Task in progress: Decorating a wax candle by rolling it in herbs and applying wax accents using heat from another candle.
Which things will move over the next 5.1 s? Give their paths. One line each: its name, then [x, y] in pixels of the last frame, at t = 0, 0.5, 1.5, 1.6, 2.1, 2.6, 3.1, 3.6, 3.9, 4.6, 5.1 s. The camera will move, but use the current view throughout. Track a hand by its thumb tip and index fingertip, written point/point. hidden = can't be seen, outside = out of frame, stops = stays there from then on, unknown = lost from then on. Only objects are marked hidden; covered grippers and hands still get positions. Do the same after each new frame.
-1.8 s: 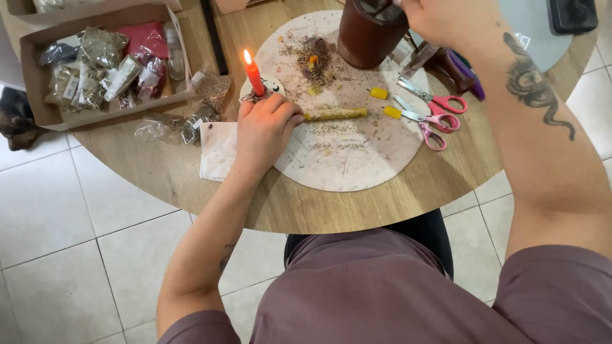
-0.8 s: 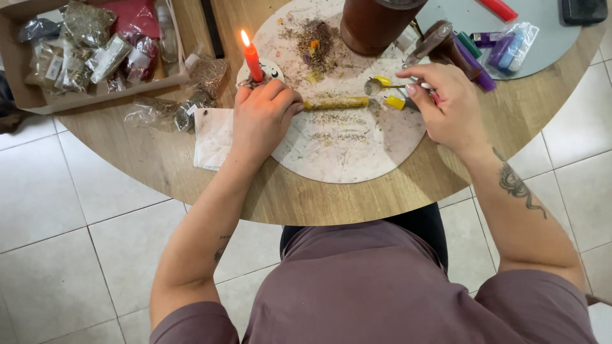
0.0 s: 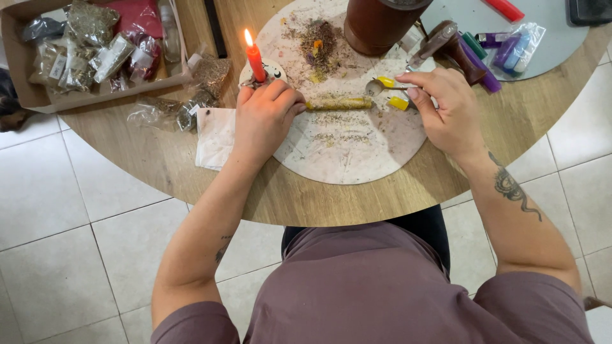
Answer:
small metal spoon with white handle: [398, 88] [390, 89] [400, 75] [440, 15] [432, 4] outside outside outside outside outside hidden
short yellow candle stub: [399, 103] [399, 103] [399, 103] [399, 103] [399, 103] [387, 86] [273, 41] [255, 44] [293, 48] [385, 76] [377, 89]
long herb-coated yellow candle: [338, 103] [337, 104] [336, 104] [336, 103] [337, 104] [336, 107] [324, 107] [319, 108] [327, 108] stops
left hand: [304, 101]/[298, 101] [304, 104]/[298, 102] [303, 102]/[296, 102] [301, 101]/[294, 103] [302, 102]/[295, 104] [302, 104]/[296, 104] [294, 105]/[284, 107] [295, 106]/[286, 109] [298, 107]/[290, 107] stops
right hand: [410, 88]/[399, 82] [403, 89]/[388, 83] [425, 72]/[416, 70] [468, 22]/[464, 33] [401, 67]/[413, 67] [394, 89]/[392, 79] [281, 39]/[280, 32] [264, 42]/[266, 35] [295, 63]/[300, 37] [385, 85]/[393, 67] [384, 89]/[405, 76]

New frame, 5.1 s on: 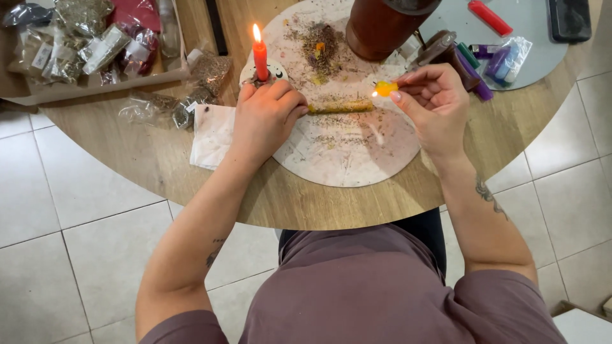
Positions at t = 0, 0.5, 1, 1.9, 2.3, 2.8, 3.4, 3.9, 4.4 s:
right hand: [394, 89]/[415, 77] [391, 97]/[424, 83] [393, 94]/[429, 82] [395, 95]/[431, 82] [396, 94]/[432, 81] [397, 93]/[435, 81] [399, 93]/[436, 80] stops

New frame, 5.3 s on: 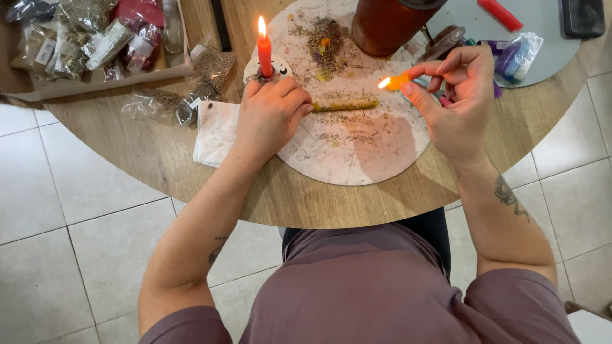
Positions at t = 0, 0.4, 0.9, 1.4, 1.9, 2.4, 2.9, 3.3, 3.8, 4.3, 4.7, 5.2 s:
short yellow candle stub: [399, 81] [400, 82] [399, 82] [396, 81] [394, 82] [392, 81] [391, 81] [387, 81] [385, 81] [380, 82] stops
right hand: [404, 85]/[445, 72] [405, 84]/[450, 72] [403, 84]/[448, 71] [400, 84]/[444, 71] [398, 83]/[443, 72] [396, 84]/[441, 70] [395, 83]/[438, 70] [392, 81]/[436, 65] [391, 83]/[433, 68] [387, 85]/[429, 71] stops

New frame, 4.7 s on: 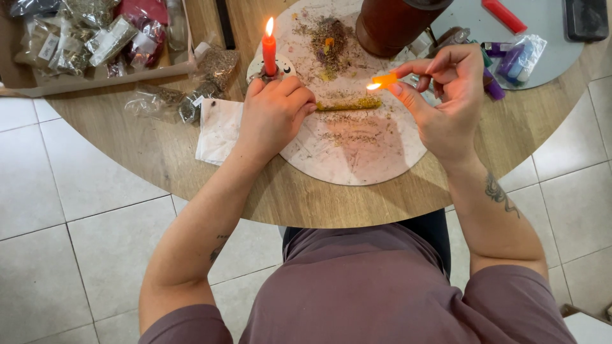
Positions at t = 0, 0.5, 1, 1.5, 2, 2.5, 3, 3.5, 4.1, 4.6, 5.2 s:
short yellow candle stub: [385, 81] [385, 81] [387, 80] [389, 80] [385, 77] [382, 77] [378, 79] [388, 86] [416, 98] [409, 113] [416, 113]
left hand: [312, 102]/[307, 103] [313, 102]/[307, 103] [312, 102]/[306, 103] [311, 102]/[306, 103] [310, 102]/[305, 104] [310, 103]/[304, 104] [310, 102]/[304, 105] [314, 103]/[307, 104] [324, 105]/[318, 101] [326, 103]/[321, 99] [307, 103]/[297, 117]
right hand: [392, 83]/[435, 70] [391, 82]/[434, 67] [392, 81]/[435, 68] [393, 84]/[437, 70] [392, 78]/[435, 65] [387, 79]/[432, 64] [384, 81]/[428, 67] [399, 94]/[427, 85] [431, 107]/[457, 100] [424, 118]/[462, 103] [523, 162]/[529, 158]

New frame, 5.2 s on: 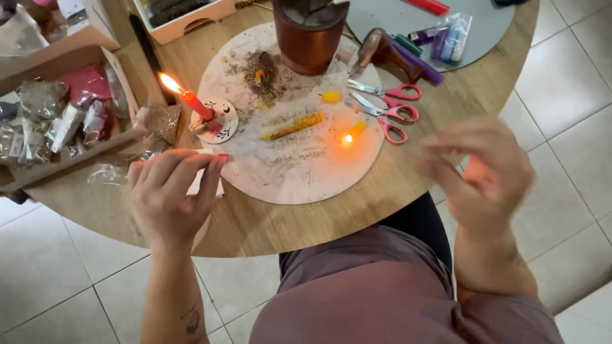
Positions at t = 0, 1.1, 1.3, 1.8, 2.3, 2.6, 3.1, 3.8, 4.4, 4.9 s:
short yellow candle stub: [358, 129] [358, 129] [358, 129] [358, 129] [358, 129] [358, 129] [348, 116] [366, 168] [266, 90] [249, 88]
light pink scissors: [382, 115] [382, 115] [382, 115] [382, 115] [382, 115] [382, 115] [382, 115] [382, 115] [392, 105] [291, 87]
left hand: [218, 149]/[214, 163] [177, 192]/[155, 189] [190, 199]/[176, 196] [193, 203]/[175, 187] [276, 216]/[260, 201] [327, 223]/[323, 215] [329, 120]/[334, 110] [361, 174]/[365, 155] [269, 98]/[264, 89] [241, 93]/[250, 80]
right hand: [419, 160]/[425, 154] [309, 136]/[316, 124] [246, 169]/[250, 161] [222, 196]/[229, 195] [317, 193]/[324, 187] [321, 213]/[335, 210] [387, 215]/[383, 209] [399, 141]/[399, 138] [410, 118]/[409, 101] [291, 107]/[284, 76]

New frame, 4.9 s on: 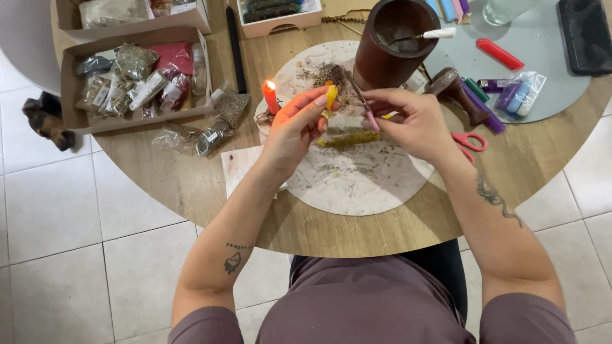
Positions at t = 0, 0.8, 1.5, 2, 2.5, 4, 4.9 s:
short yellow candle stub: [331, 97] [336, 105] [334, 104] [340, 108] [343, 108] [348, 111] [348, 113]
light pink scissors: [365, 105] [362, 114] [381, 113] [433, 128] stops
left hand: [323, 99]/[331, 90] [326, 106]/[335, 95] [324, 106]/[335, 95] [331, 109]/[340, 97] [333, 110]/[343, 100] [339, 112]/[349, 103] [338, 115]/[349, 104]
right hand: [363, 123]/[365, 94] [360, 133]/[360, 107] [384, 137]/[384, 111] [448, 148]/[451, 135] [441, 143]/[444, 136] [475, 160]/[450, 176] [482, 176]/[466, 194]

